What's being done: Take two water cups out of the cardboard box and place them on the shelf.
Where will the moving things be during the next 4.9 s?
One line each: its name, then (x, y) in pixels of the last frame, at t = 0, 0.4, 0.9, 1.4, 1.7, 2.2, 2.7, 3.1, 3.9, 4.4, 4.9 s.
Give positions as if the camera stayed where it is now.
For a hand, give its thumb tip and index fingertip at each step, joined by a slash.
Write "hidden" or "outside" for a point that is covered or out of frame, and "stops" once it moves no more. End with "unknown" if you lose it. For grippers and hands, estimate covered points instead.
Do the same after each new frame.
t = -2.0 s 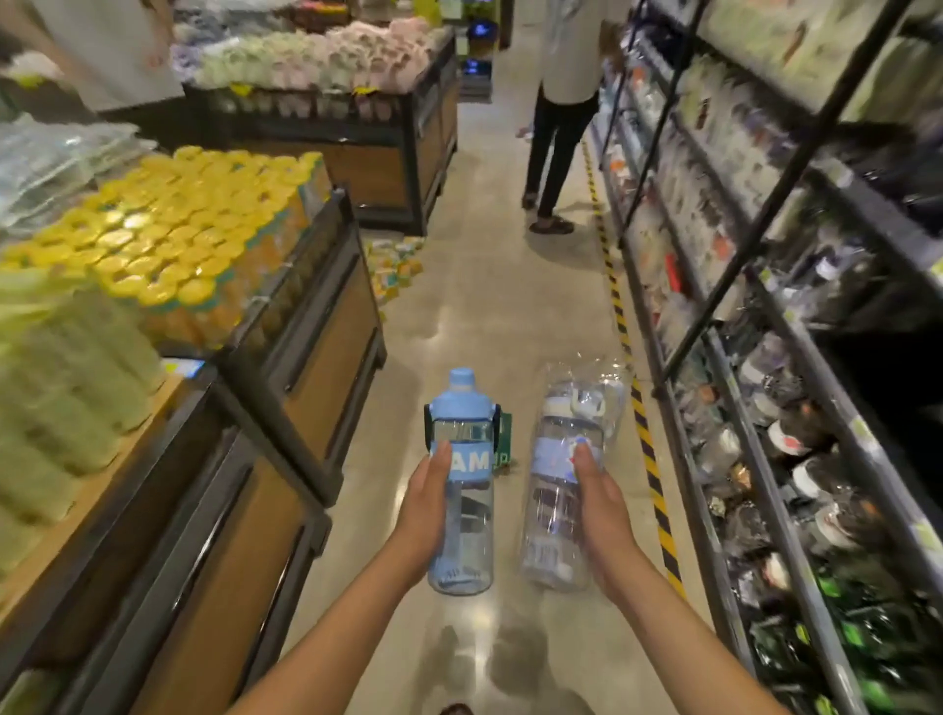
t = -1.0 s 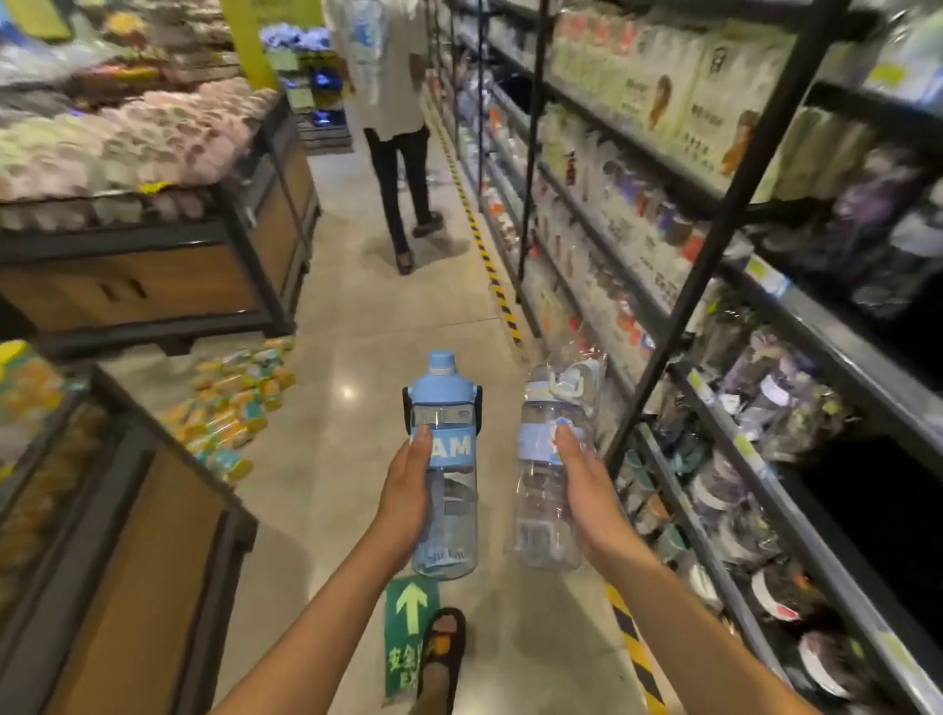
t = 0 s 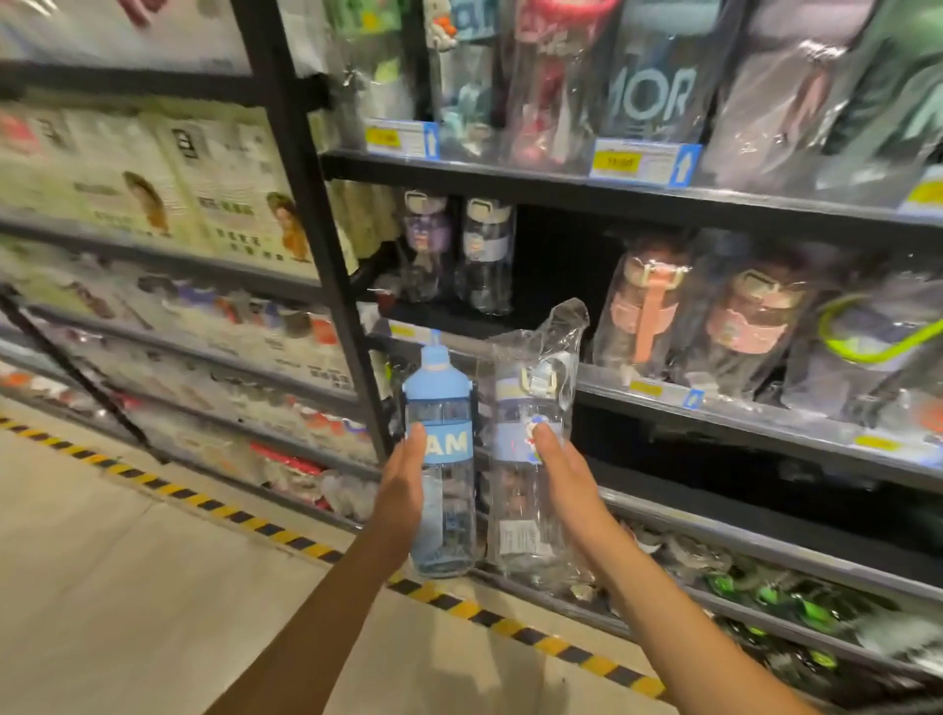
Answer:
blue-lidded water bottle with lettered blue band: (441, 464) (450, 419) (419, 388) (415, 375) (402, 370) (387, 371) (385, 368) (419, 374) (531, 345) (564, 287) (559, 296)
plastic-wrapped clear bottle with pale lavender cartoon band: (528, 460) (532, 432) (495, 405) (507, 341) (500, 275) (485, 281) (493, 281) stops
left hand: (424, 424)/(435, 428) (427, 377)/(446, 385) (402, 344)/(432, 360) (399, 339)/(425, 348) (390, 332)/(411, 342) (370, 332)/(403, 349) (370, 330)/(402, 346) (407, 332)/(426, 341) (533, 334)/(540, 322) (476, 319)/(466, 302) (479, 324)/(465, 305)
right hand: (537, 429)/(530, 418) (551, 404)/(550, 389) (477, 398)/(500, 391) (477, 361)/(522, 326) (459, 303)/(510, 255) (458, 312)/(495, 274) (468, 300)/(502, 285) (486, 343)/(528, 311) (506, 370)/(545, 336) (536, 316)/(574, 272) (536, 319)/(578, 286)

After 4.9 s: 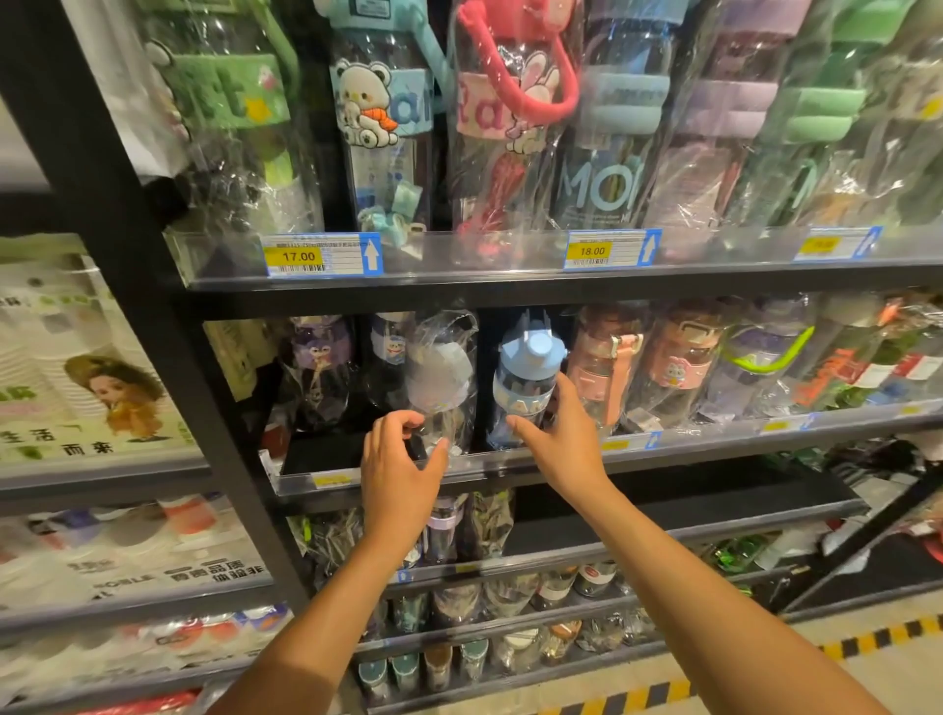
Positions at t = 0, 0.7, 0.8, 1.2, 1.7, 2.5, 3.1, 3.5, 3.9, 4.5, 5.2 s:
left hand: (444, 443)/(421, 427) (447, 432)/(400, 411) (446, 432)/(401, 412) (448, 435)/(398, 411) (542, 504)/(508, 462) outside outside outside outside outside outside
right hand: (509, 417)/(537, 370) (507, 403)/(529, 376) (507, 404)/(528, 376) (510, 418)/(530, 381) (604, 478)/(617, 438) outside outside outside outside outside outside

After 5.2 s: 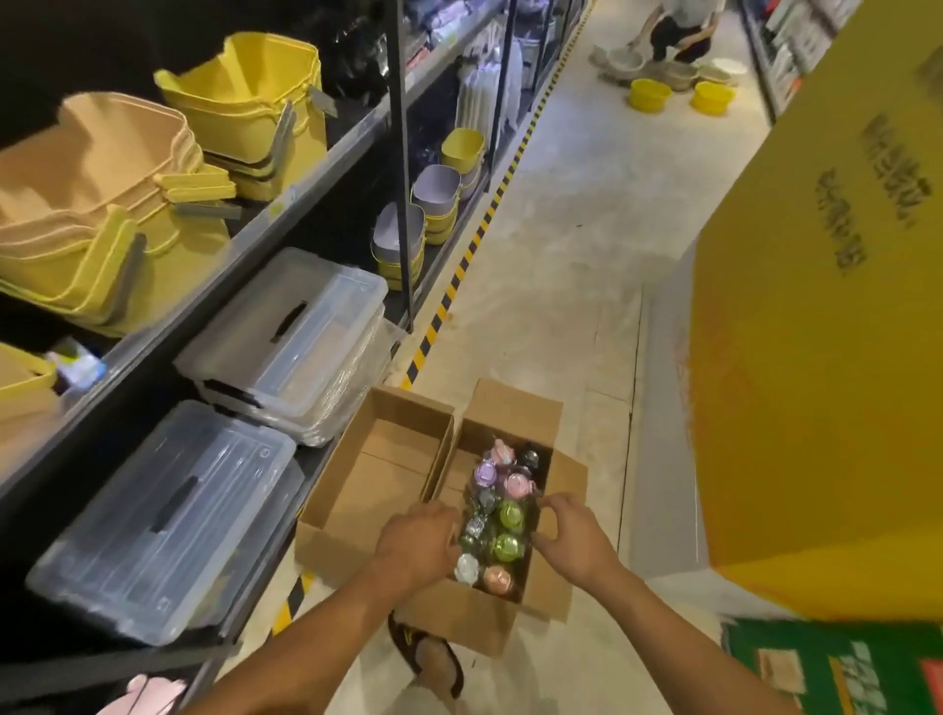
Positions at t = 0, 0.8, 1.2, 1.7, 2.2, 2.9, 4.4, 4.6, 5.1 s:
clear bottle with purple lid and strap: (485, 478) (485, 478) (486, 469) (483, 470) (463, 471) (453, 449) (451, 337) (413, 341) (356, 361)
plastic-wrapped pink bottle with blue loop handle: (502, 456) (502, 456) (498, 452) (498, 453) (494, 454) (494, 421) (507, 320) (475, 324) (421, 343)
left hand: (455, 549)/(456, 522) (484, 453)/(477, 450) (492, 468)/(474, 452) (492, 471)/(471, 454) (471, 476)/(454, 460) (462, 455)/(442, 433) (424, 305)/(462, 320) (392, 315)/(430, 323) (327, 339)/(367, 346)
right hand: (531, 536)/(536, 511) (513, 447)/(514, 429) (500, 452)/(506, 434) (502, 454)/(506, 436) (489, 458)/(500, 440) (491, 424)/(501, 403) (516, 289)/(497, 275) (476, 296)/(468, 294) (431, 307)/(416, 316)

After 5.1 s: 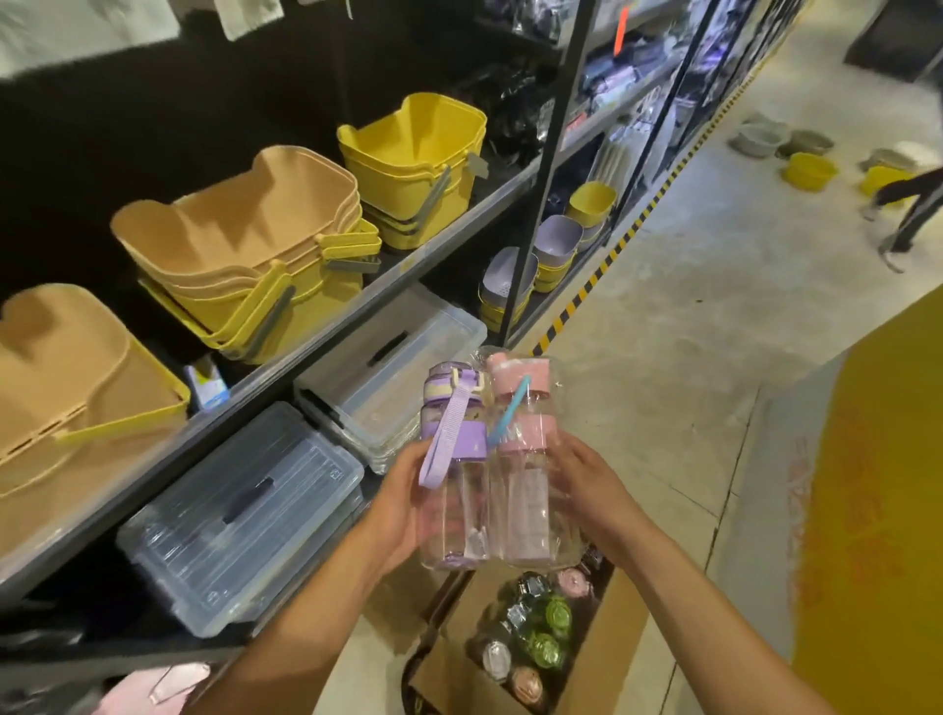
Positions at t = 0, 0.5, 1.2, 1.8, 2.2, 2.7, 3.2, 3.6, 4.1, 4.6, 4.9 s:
clear bottle with purple lid and strap: (454, 467) outside hidden hidden hidden hidden hidden hidden hidden hidden hidden
plastic-wrapped pink bottle with blue loop handle: (525, 460) (470, 683) hidden hidden hidden hidden hidden hidden hidden hidden hidden
left hand: (432, 442)/(469, 454) outside/(398, 670) unknown
right hand: (548, 433)/(527, 433) (448, 680)/(447, 610) unknown

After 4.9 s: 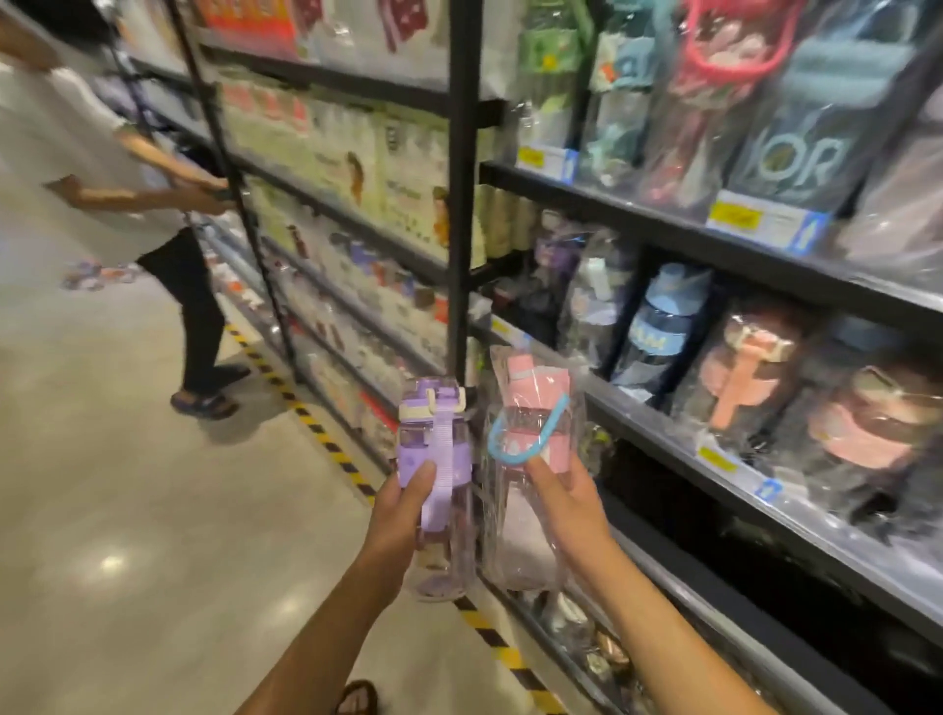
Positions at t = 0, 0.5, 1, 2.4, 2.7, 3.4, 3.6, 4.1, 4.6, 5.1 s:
clear bottle with purple lid and strap: (436, 489) (458, 381) (443, 358) (422, 345) (427, 347) (428, 343) (430, 341) (437, 343) (440, 342) (449, 344)
plastic-wrapped pink bottle with blue loop handle: (530, 472) (516, 381) (497, 343) (535, 269) (549, 269) (565, 280) (567, 281) (559, 275) stops
left hand: (438, 464)/(447, 461) (450, 354)/(464, 360) (425, 324)/(443, 342) (414, 320)/(419, 321) (416, 326)/(424, 325) (411, 308)/(433, 322) (411, 304)/(436, 325) (422, 310)/(442, 325) (420, 306)/(447, 325) (434, 315)/(452, 320)
right hand: (521, 454)/(524, 430) (514, 369)/(529, 362) (485, 347)/(513, 336) (510, 287)/(549, 274) (525, 284)/(556, 281) (542, 289)/(576, 293) (544, 290)/(577, 295) (538, 292)/(566, 290) (540, 294)/(574, 290) (534, 292)/(592, 290)

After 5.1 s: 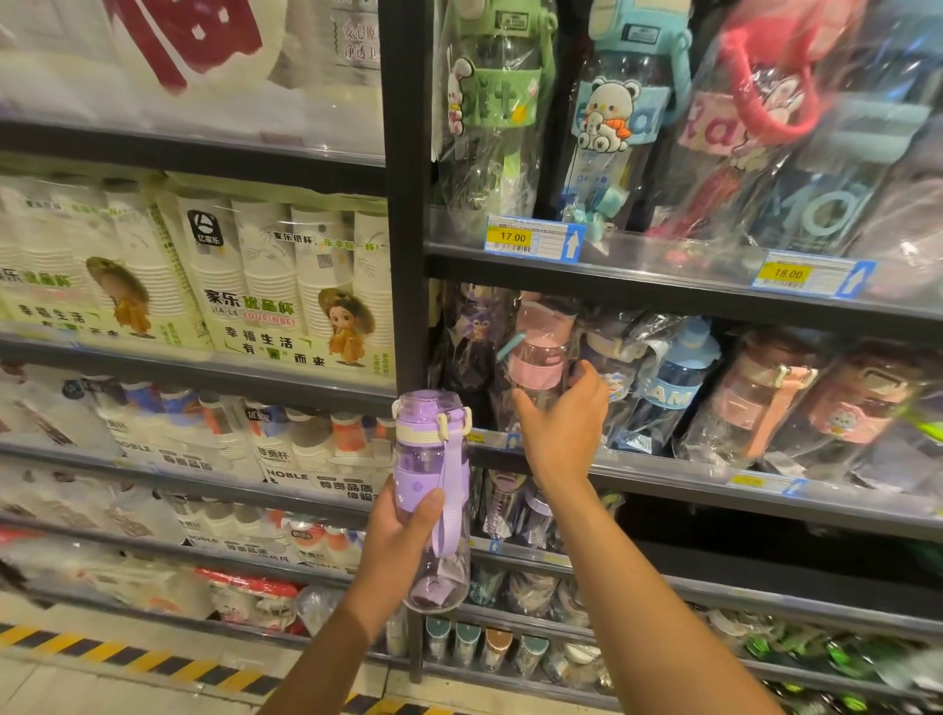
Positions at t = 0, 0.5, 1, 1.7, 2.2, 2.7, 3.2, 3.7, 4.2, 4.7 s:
clear bottle with purple lid and strap: (433, 501) (478, 443) (496, 352) (464, 362) (465, 361) (459, 367) (459, 367) (459, 367) hidden hidden
left hand: (449, 495)/(430, 470) (486, 466)/(453, 411) (460, 448)/(439, 391) (438, 480)/(429, 429) (435, 481)/(429, 431) (445, 486)/(441, 441) (547, 492)/(538, 438) outside/(926, 541) outside outside
right hand: (518, 391)/(585, 367) (466, 444)/(493, 371) (470, 384)/(513, 321) (435, 375)/(481, 349) (448, 365)/(481, 351) (461, 384)/(488, 353) (584, 447)/(586, 433) outside outside outside

